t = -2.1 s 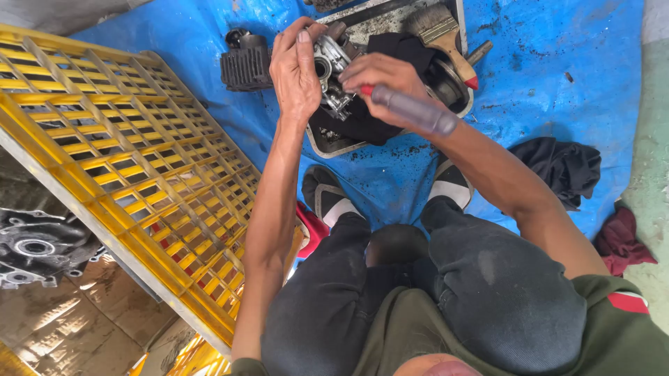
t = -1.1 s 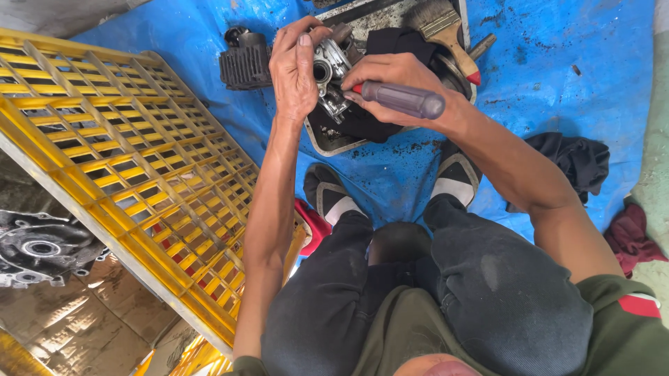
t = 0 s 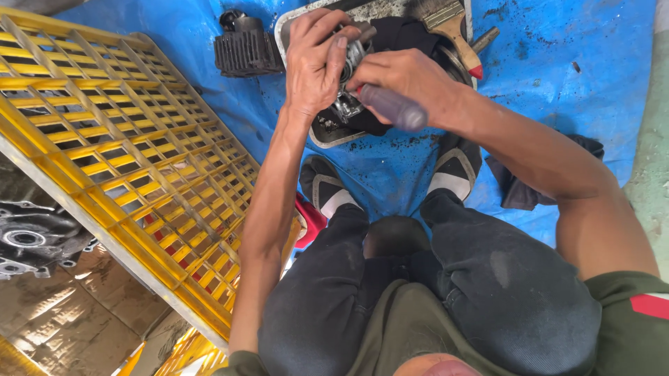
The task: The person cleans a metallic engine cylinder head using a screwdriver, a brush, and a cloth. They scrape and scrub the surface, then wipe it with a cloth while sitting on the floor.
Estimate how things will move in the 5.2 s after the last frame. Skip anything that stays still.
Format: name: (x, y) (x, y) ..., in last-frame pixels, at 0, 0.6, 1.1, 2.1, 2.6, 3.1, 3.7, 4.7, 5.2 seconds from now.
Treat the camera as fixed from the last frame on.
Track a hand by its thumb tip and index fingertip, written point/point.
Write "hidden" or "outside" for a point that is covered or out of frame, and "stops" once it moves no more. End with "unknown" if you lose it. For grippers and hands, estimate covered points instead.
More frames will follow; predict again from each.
screwdriver with translucent purple and red handle: (380, 100) (398, 79) (402, 66) (397, 95) (397, 98) (408, 112) (398, 113) (384, 140) (395, 99)
left hand: (344, 38)/(354, 32) (338, 38)/(347, 31) (333, 37)/(343, 31) (328, 37)/(341, 32) (324, 33)/(338, 29) (338, 40)/(349, 35) (332, 35)/(344, 29) (333, 34)/(343, 29) (337, 39)/(345, 35)
right hand: (366, 102)/(356, 88) (366, 94)/(364, 83) (367, 92)/(370, 81) (363, 100)/(359, 88) (366, 103)/(362, 90) (381, 115)/(369, 103) (369, 105)/(356, 98) (375, 121)/(360, 108) (369, 104)/(356, 97)

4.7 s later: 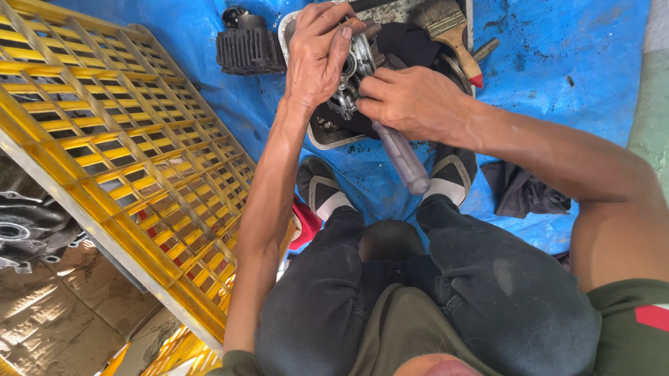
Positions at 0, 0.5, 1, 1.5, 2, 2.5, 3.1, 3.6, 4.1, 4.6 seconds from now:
screwdriver with translucent purple and red handle: (391, 140) (406, 99) (400, 112) (403, 101) (403, 89) (407, 92) (397, 115) (415, 68) (398, 119) (414, 96)
left hand: (349, 29)/(358, 26) (352, 35)/(360, 32) (354, 32)/(362, 30) (363, 36)/(369, 30) (362, 39)/(367, 35) (362, 40)/(366, 34) (360, 38)/(366, 33) (363, 41)/(369, 35) (353, 37)/(361, 33) (357, 40)/(363, 35)
right hand: (383, 120)/(369, 106) (379, 102)/(367, 94) (383, 108)/(365, 91) (377, 98)/(371, 89) (372, 95)/(371, 84) (373, 101)/(375, 88) (382, 109)/(370, 96) (374, 99)/(378, 70) (369, 111)/(370, 93) (378, 107)/(378, 93)

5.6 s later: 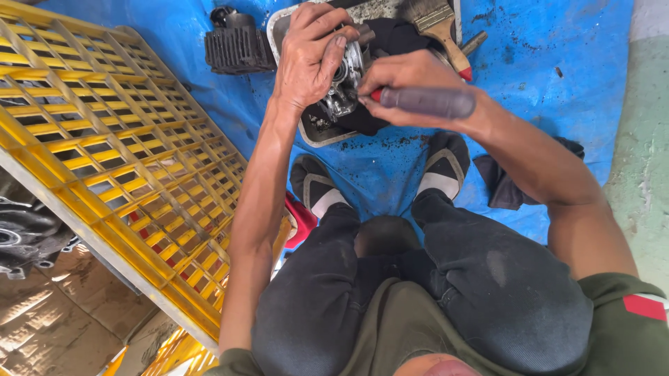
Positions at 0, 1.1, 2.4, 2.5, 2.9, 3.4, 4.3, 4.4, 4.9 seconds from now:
metal engine cylinder head: (346, 72) (336, 68) (339, 60) (337, 60) (338, 58) (345, 60) (341, 64) stops
screwdriver with translucent purple and red handle: (399, 98) (392, 112) (402, 92) (399, 104) (401, 106) (379, 104) (420, 79) (416, 86) (398, 124)
left hand: (346, 39)/(350, 35) (334, 22)/(344, 22) (316, 14)/(334, 14) (314, 13)/(332, 15) (312, 13)/(329, 11) (330, 17)/(342, 17) (319, 20)/(335, 20) stops
right hand: (369, 108)/(365, 92) (373, 104)/(360, 90) (357, 86)/(361, 75) (353, 99)/(356, 86) (358, 90)/(365, 76) (361, 99)/(351, 80) (373, 85)/(369, 71) (371, 86)/(369, 71) (362, 115)/(355, 101)

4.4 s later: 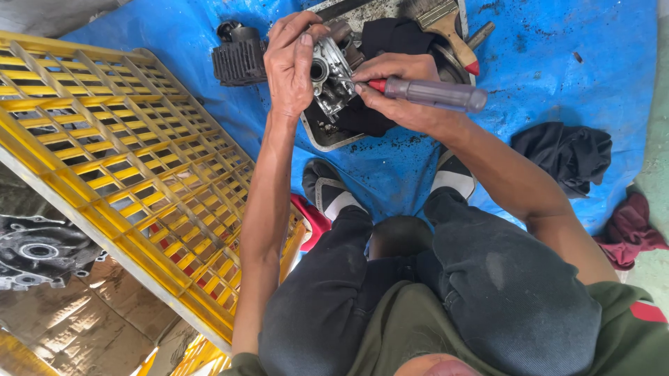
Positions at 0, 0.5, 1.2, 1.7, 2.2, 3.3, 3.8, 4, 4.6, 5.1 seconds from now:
screwdriver with translucent purple and red handle: (403, 90) (389, 128) (393, 136) (394, 61) (390, 106) (400, 93) (399, 88) (401, 84) (425, 45) (407, 59)
left hand: (306, 37)/(324, 33) (304, 35)/(323, 34) (329, 47)/(341, 44) (340, 50)/(347, 47) (341, 50)/(348, 47) (315, 40)/(329, 39) (324, 40)/(335, 38) (326, 40)/(335, 35) (315, 28)/(316, 19) (320, 29)/(318, 18)
right hand: (359, 94)/(355, 79) (353, 122)/(344, 109) (370, 136)/(350, 117) (355, 98)/(355, 90) (352, 117)/(350, 106) (353, 108)/(356, 98) (352, 106)/(355, 96) (354, 103)/(356, 93) (374, 68)/(382, 58) (360, 81)/(374, 68)

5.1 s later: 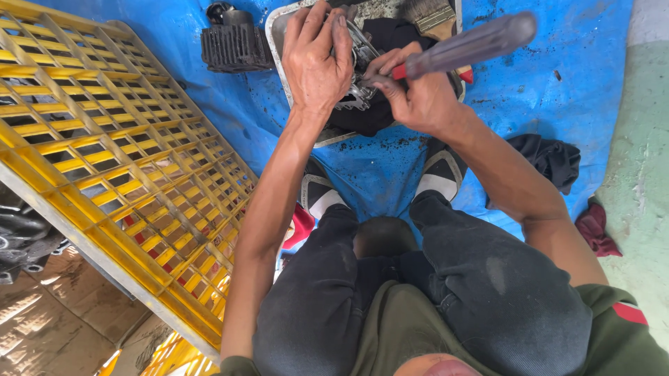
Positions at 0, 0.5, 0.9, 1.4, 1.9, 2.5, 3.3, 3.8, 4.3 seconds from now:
screwdriver with translucent purple and red handle: (426, 62) (432, 59) (423, 67) (429, 57) (407, 94) (436, 50) (406, 91) (413, 98) (412, 79)
left hand: (341, 21)/(338, 10) (341, 19)/(340, 10) (341, 20)/(341, 11) (344, 20)/(343, 10) (339, 15)/(340, 8) (340, 22)/(343, 14) (343, 35)/(342, 25) (337, 37)/(340, 22) (336, 42)/(342, 25)
right hand: (376, 80)/(392, 68) (380, 79)/(395, 68) (374, 81)/(389, 67) (381, 77)/(392, 67) (370, 92)/(377, 84) (383, 68)/(394, 58) (364, 97)/(372, 86) (367, 101)/(377, 93) (366, 94)/(378, 83)

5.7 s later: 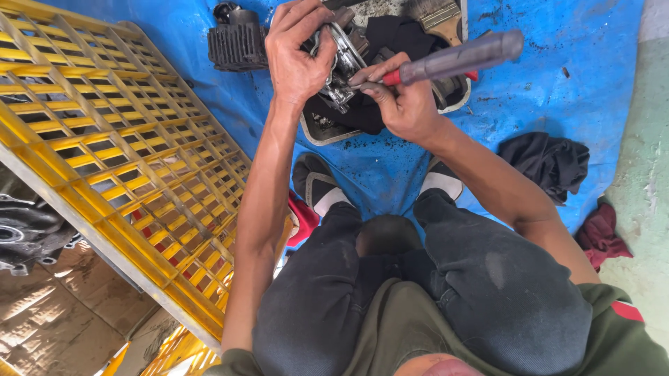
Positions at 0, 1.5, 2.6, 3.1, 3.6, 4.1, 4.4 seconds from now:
metal engine cylinder head: (340, 64) (349, 73) stops
screwdriver with translucent purple and red handle: (418, 71) (424, 76) (417, 92) (437, 72) (437, 77) (436, 74) (434, 87)
left hand: (326, 30)/(328, 13) (344, 47)/(349, 30) (337, 43)/(338, 25) (324, 47)/(328, 30) (324, 51)/(328, 33) stops
right hand: (368, 86)/(379, 77) (378, 94)/(384, 84) (372, 93)/(377, 85) (385, 86)/(396, 79) (382, 92)/(395, 85) (384, 88)/(395, 82) (379, 98)/(391, 92)

